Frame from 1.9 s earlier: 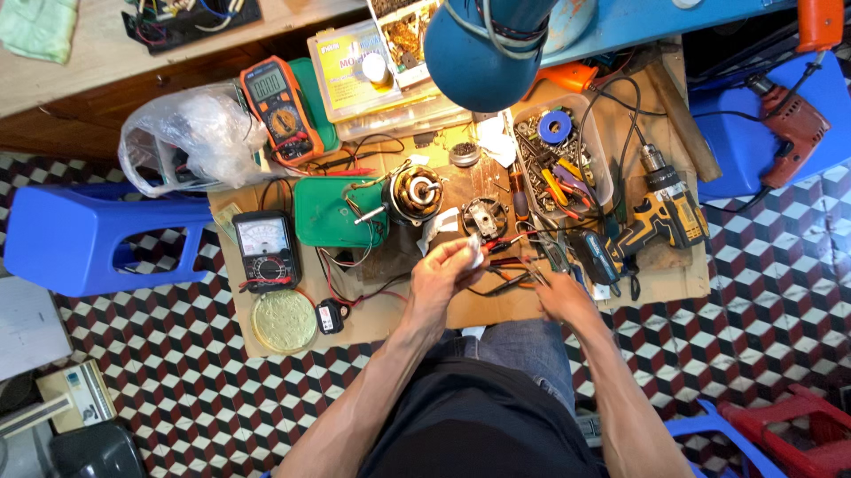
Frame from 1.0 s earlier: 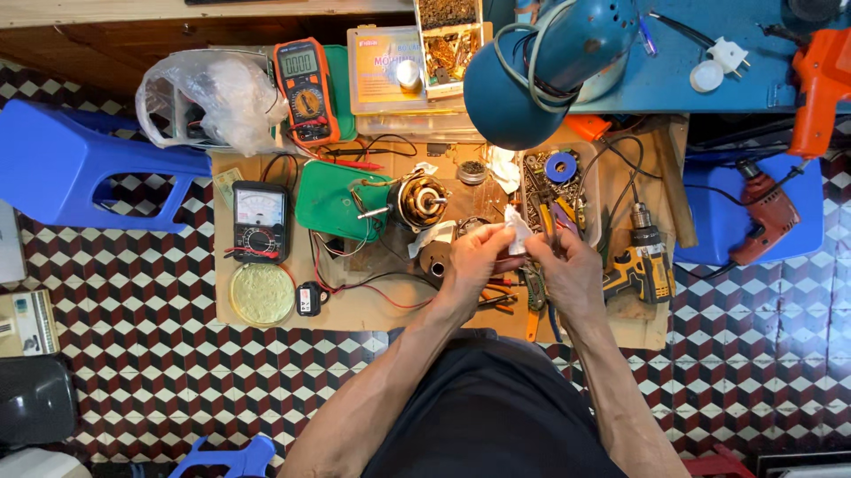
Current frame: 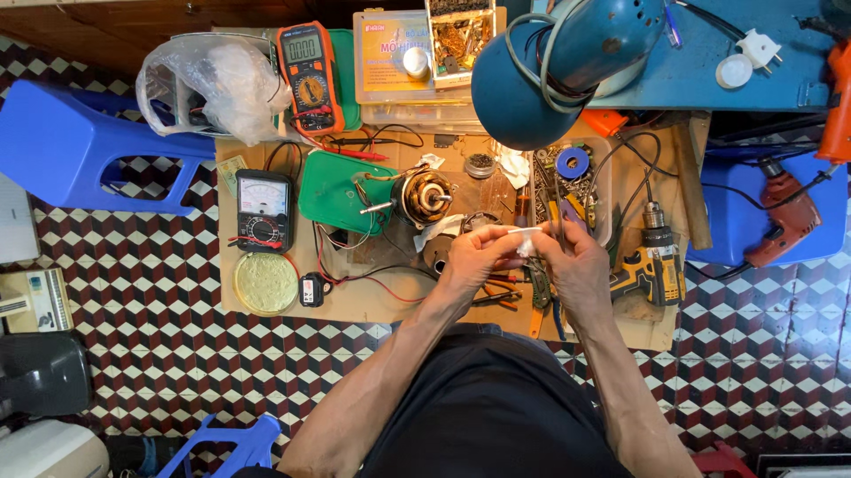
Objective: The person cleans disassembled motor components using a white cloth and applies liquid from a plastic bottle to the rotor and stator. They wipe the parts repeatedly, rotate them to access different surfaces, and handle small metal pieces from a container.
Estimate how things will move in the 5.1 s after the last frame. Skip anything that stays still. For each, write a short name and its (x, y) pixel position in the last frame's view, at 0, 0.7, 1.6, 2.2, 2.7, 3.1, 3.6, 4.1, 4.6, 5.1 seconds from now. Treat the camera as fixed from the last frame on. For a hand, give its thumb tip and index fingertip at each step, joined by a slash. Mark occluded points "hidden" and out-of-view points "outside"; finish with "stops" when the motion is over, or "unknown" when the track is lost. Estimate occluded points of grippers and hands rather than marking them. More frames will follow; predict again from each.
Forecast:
round metal motor end cap: (480, 223) (480, 223) (480, 223) (480, 223) (480, 223) (470, 238) (480, 239) (495, 234) (494, 231) (500, 235)
metal tweezers: (558, 219) (525, 245) (517, 234) (502, 238) hidden hidden hidden (517, 258) stops
small white tissue wad: (527, 242) (502, 225) (493, 211) (480, 232) (467, 234) (468, 233) (486, 237) hidden hidden hidden
left hand: (513, 235)/(519, 234) (490, 219)/(502, 220) (479, 205)/(493, 203) (450, 273)/(461, 272) (493, 275)/(493, 263) (493, 278)/(491, 267) (500, 274)/(488, 263) (466, 220)/(503, 233) (483, 212)/(501, 213) (491, 214)/(502, 213)
right hand: (537, 236)/(537, 232) (532, 263)/(535, 242) (523, 245)/(527, 241) (506, 252)/(514, 253) (489, 247)/(489, 241) (488, 241)/(491, 235) (510, 246)/(514, 246) (530, 272)/(530, 263) stops

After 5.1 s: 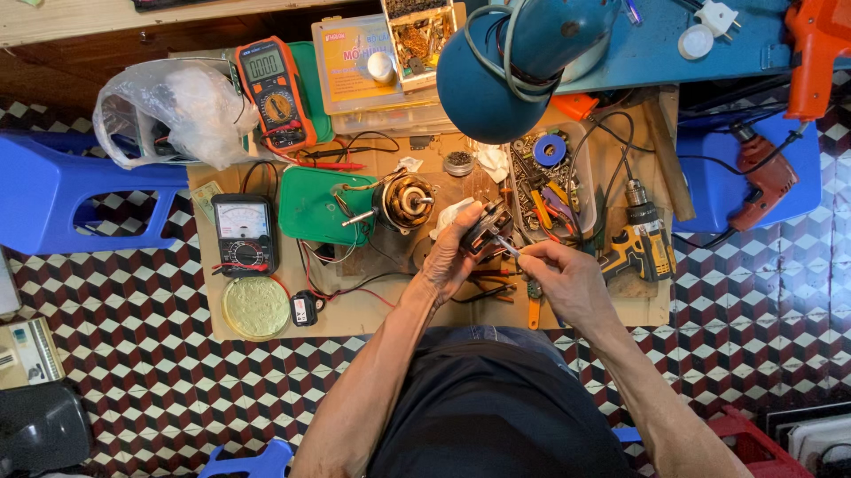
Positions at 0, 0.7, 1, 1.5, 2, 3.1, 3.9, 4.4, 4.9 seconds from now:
round metal motor end cap: (485, 228) (493, 228) (495, 227) (492, 224) (489, 226) (461, 222) (440, 226) (442, 220) (474, 214)
metal tweezers: (509, 247) hidden hidden hidden (516, 245) (529, 263) (540, 220) (543, 203) (558, 199)
larger white cloth piece: (452, 215) (452, 215) (452, 215) (452, 215) (452, 215) (452, 215) (452, 215) (526, 214) (495, 229)
left hand: (474, 208)/(485, 205) (482, 207)/(495, 212) (482, 206)/(496, 216) (479, 200)/(492, 206) (478, 202)/(493, 208) (438, 196)/(459, 204) (403, 205)/(428, 201) (407, 192)/(449, 199) (444, 186)/(483, 193)
right hand: (524, 261)/(522, 256) (506, 250)/(512, 235) (511, 240)/(508, 245) (511, 247)/(515, 235) (509, 246)/(514, 232) (524, 247)/(522, 259) (529, 230)/(535, 232) (530, 225)/(540, 229) (505, 221)/(505, 216)

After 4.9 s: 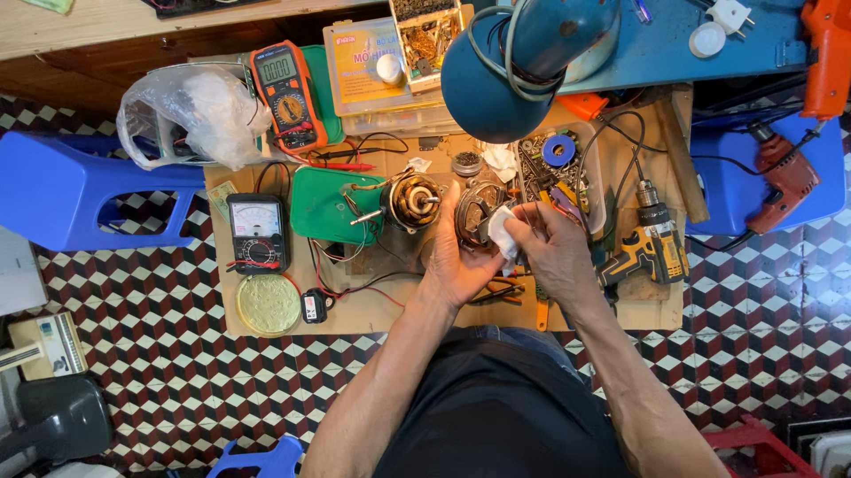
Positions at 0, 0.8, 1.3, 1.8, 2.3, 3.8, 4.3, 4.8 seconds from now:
metal tweezers: (561, 202) (548, 208) (527, 219) (506, 230) (495, 236) hidden hidden hidden
larger white cloth piece: (503, 232) (505, 252) (501, 253) (496, 244) stops
left hand: (449, 188)/(488, 195) (452, 195)/(488, 204) (460, 206)/(484, 213) (442, 202)/(462, 205) (442, 201)/(465, 201) (447, 200)/(461, 201) (441, 198)/(469, 201) (448, 202)/(468, 203)
right hand: (509, 223)/(509, 219) (511, 230)/(505, 232) (501, 236)/(503, 237) (518, 246)/(516, 225) (510, 249)/(508, 240) (505, 249)/(513, 239) (511, 247)/(513, 245) (505, 247)/(516, 251)

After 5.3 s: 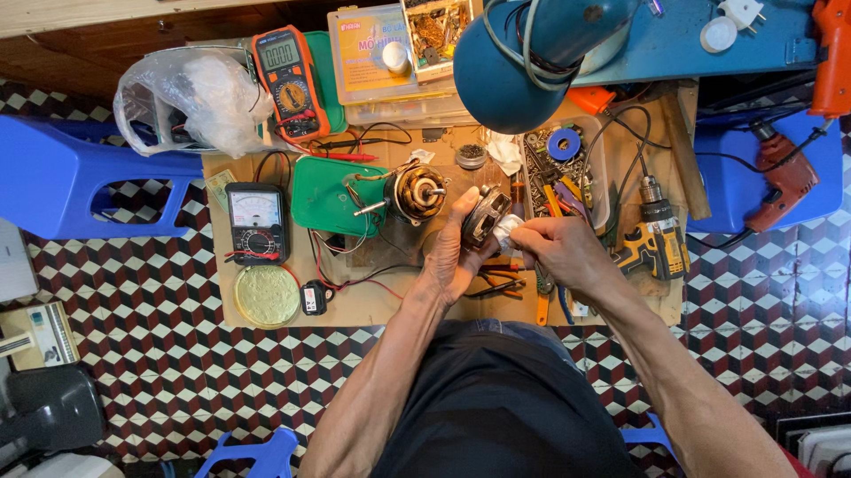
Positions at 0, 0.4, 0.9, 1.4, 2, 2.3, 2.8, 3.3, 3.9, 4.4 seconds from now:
round metal motor end cap: (485, 218) (499, 227) (501, 227) (467, 212) (485, 220) (487, 246) (479, 244) (498, 227) (498, 216) (495, 212)
metal tweezers: hidden hidden (527, 210) (526, 212) (517, 200) (483, 221) stops
larger white cloth piece: (507, 232) (516, 240) (520, 237) (534, 150) (534, 150) (571, 115) (526, 150) stops
left hand: (468, 197)/(484, 200) (485, 206)/(506, 208) (489, 209)/(508, 213) (442, 187)/(462, 188) (471, 202)/(488, 207) (472, 232)/(491, 237) (504, 247)/(465, 226) (535, 246)/(466, 194) (531, 244)/(473, 169) (527, 238)/(469, 169)
right hand: (516, 233)/(514, 251) (521, 234)/(517, 251) (527, 237)/(530, 261) (534, 219)/(522, 231) (525, 212)/(532, 194) (559, 125)/(581, 104) (533, 163)/(529, 154) (552, 180)/(543, 170) (539, 208)/(512, 201) (537, 199)/(520, 188)

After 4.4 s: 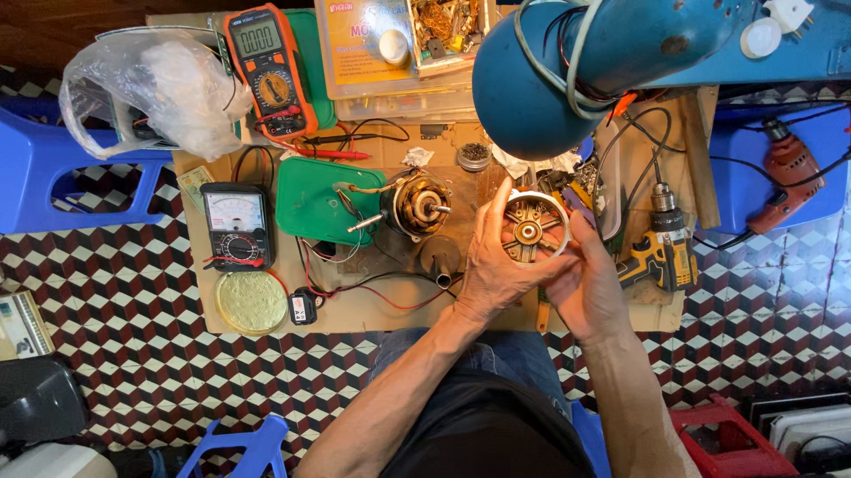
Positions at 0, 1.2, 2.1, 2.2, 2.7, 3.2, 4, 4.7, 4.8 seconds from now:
round metal motor end cap: (532, 228) (539, 232) (557, 261) (555, 263) (515, 253) (513, 263) (514, 244) (510, 254) (511, 254)
left hand: (569, 262)/(503, 179) (552, 266)/(515, 182) (576, 296)/(532, 202) (579, 302)/(530, 202) (474, 237)/(527, 231) (459, 253)/(528, 235) (470, 223)/(541, 229) (469, 227)/(538, 237) (468, 229)/(537, 239)
right hand: (583, 219)/(559, 201) (528, 234)/(526, 213) (566, 250)/(558, 241) (576, 244)/(558, 237) (669, 234)/(584, 226) (591, 223)/(563, 211) (558, 230)/(554, 217) (609, 215)/(571, 233) (608, 218)/(567, 223)

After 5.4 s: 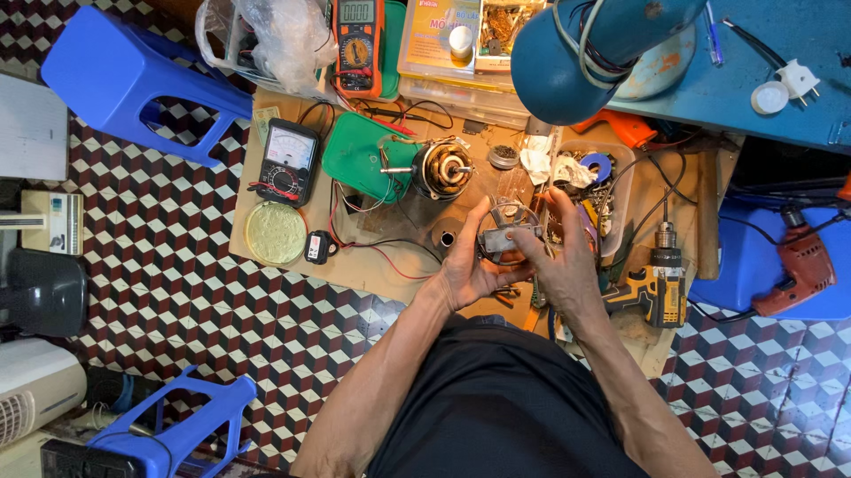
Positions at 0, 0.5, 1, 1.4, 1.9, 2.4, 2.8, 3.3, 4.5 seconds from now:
round metal motor end cap: (508, 235) (516, 232) (500, 218) (527, 210) (557, 199) (528, 193) (523, 198) (515, 206) (508, 204)
clear plastic bottle with green cap: hidden hidden hidden hidden outside outside outside outside (575, 262)
left hand: (481, 198)/(529, 221) (486, 209)/(527, 212) (477, 208)/(503, 184) (509, 216)/(504, 175) (526, 176)/(549, 181) (511, 162)/(526, 170) (493, 170)/(504, 178) (492, 189)/(500, 190) (490, 189)/(502, 197)
right hand: (517, 236)/(553, 191) (515, 247)/(550, 189) (538, 223)/(558, 196) (509, 236)/(545, 207) (565, 206)/(580, 171) outside outside outside (590, 282)/(596, 263)

